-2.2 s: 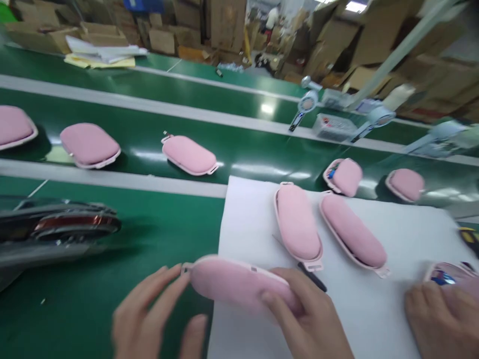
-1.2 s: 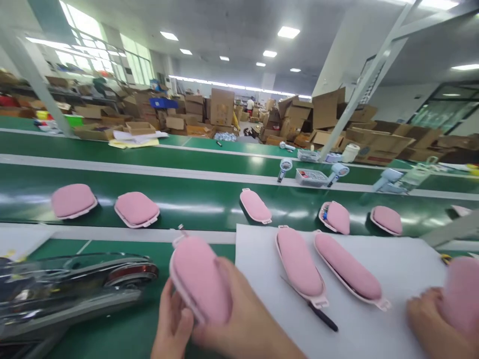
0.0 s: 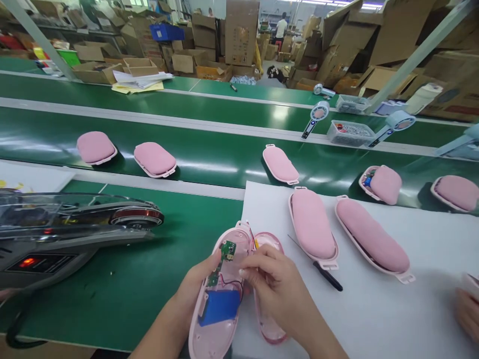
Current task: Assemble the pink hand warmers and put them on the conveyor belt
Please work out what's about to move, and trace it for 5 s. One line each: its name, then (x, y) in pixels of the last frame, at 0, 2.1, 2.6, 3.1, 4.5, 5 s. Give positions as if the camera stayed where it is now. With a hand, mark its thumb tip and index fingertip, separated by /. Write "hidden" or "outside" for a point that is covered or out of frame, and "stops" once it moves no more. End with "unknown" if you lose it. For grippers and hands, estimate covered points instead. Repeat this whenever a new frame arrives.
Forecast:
pink hand warmer: (228, 294) (242, 306) (238, 316) (239, 318) (238, 310) (232, 312)
left hand: (224, 247)/(247, 256) (223, 266)/(244, 237) (232, 290)/(249, 245) (239, 283)/(250, 247) (210, 295)/(216, 253) (209, 298)/(216, 260)
right hand: (245, 270)/(235, 278) (261, 251)/(265, 267) (255, 285)/(260, 308) (250, 278)/(250, 300) (260, 319)/(257, 279) (251, 317)/(243, 279)

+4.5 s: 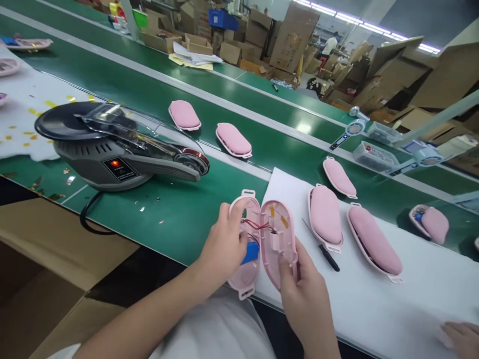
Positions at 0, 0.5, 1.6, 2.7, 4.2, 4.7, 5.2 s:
pink hand warmer: (260, 245) (256, 243) (258, 250) (267, 252) hidden (261, 242) (259, 241)
left hand: (238, 231)/(248, 203) (237, 232)/(249, 206) (248, 226)/(255, 220) (255, 220)/(267, 201) unknown
right hand: (281, 250)/(278, 230) (274, 247)/(268, 225) (265, 254)/(269, 230) (272, 265)/(276, 235) unknown

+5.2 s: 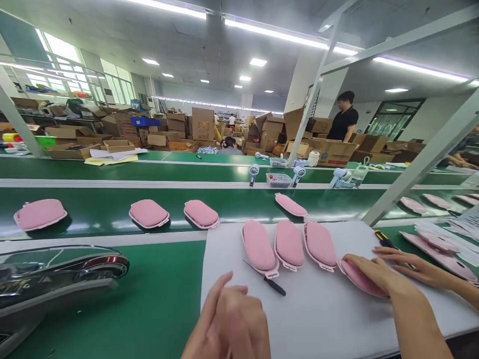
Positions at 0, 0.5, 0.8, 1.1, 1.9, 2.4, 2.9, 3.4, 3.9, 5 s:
pink hand warmer: (226, 316) (217, 317) (217, 298) (220, 292) (220, 300) (238, 204) (242, 206) stops
pink hand warmer: (201, 213) (201, 213) (201, 213) (201, 213) (201, 213) (201, 213) (215, 269) (193, 356) outside outside
left hand: (223, 302)/(229, 273) (210, 343)/(228, 302) (193, 289)/(205, 278) (192, 283)/(204, 275) (184, 301)/(182, 277) unknown
right hand: (303, 263)/(289, 271) (227, 313)/(227, 289) (224, 284)/(217, 278) (221, 277)/(213, 274) (230, 293)/(221, 282) (209, 186)/(212, 183) (183, 269)/(195, 232) (229, 304)/(224, 277) (213, 324)/(197, 328) (205, 293)/(205, 314)

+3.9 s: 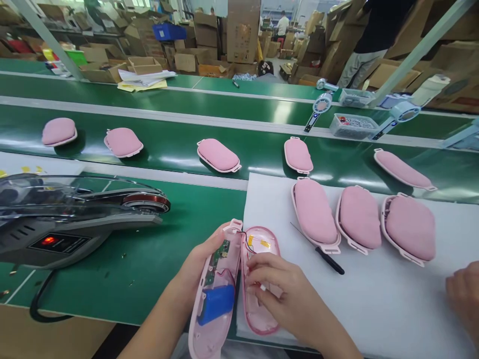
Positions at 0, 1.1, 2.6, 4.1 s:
pink hand warmer: (231, 289) (230, 301) (235, 302) (244, 317)
left hand: (224, 230)/(241, 223) (222, 233)/(248, 238) (226, 235)/(249, 235) (238, 262)/(247, 248)
right hand: (257, 285)/(241, 288) (250, 257)/(250, 280) (246, 264)/(246, 283) (247, 289)/(244, 307)

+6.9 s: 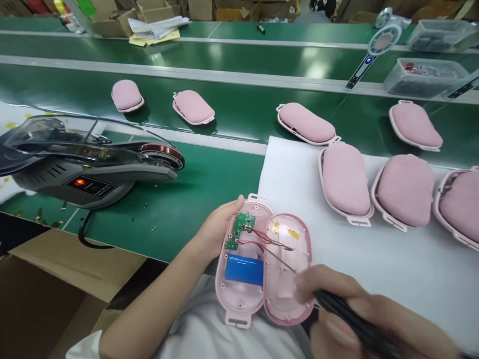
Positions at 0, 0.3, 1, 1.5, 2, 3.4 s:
pink hand warmer: (258, 265) (253, 267) (252, 265) (251, 266) (254, 269) (247, 261)
black-handled screwdriver: (337, 307) (292, 273) (277, 265) (267, 279) (327, 303) (376, 239)
left hand: (246, 198)/(263, 205) (246, 198)/(262, 210) (246, 195)/(259, 208) (248, 194)/(261, 210) (246, 197)/(259, 211) (233, 228)/(251, 239)
right hand: (331, 310)/(347, 320) (287, 270)/(299, 278) (272, 267)/(270, 259) (262, 273)/(261, 273) (310, 298)/(311, 282) (272, 276)/(274, 243)

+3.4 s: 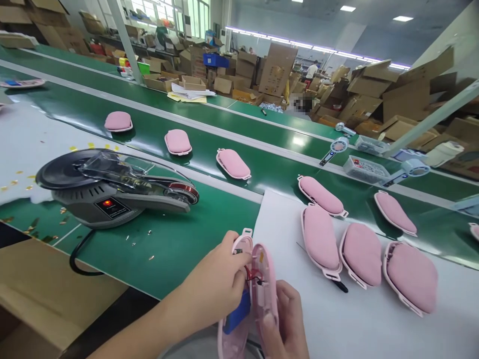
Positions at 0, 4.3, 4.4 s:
pink hand warmer: (247, 297) (274, 274) (286, 267)
left hand: (238, 264)/(250, 278) (305, 284)/(295, 235) (274, 286)/(289, 264)
right hand: (269, 310)/(269, 283) (337, 214)/(312, 238) unknown

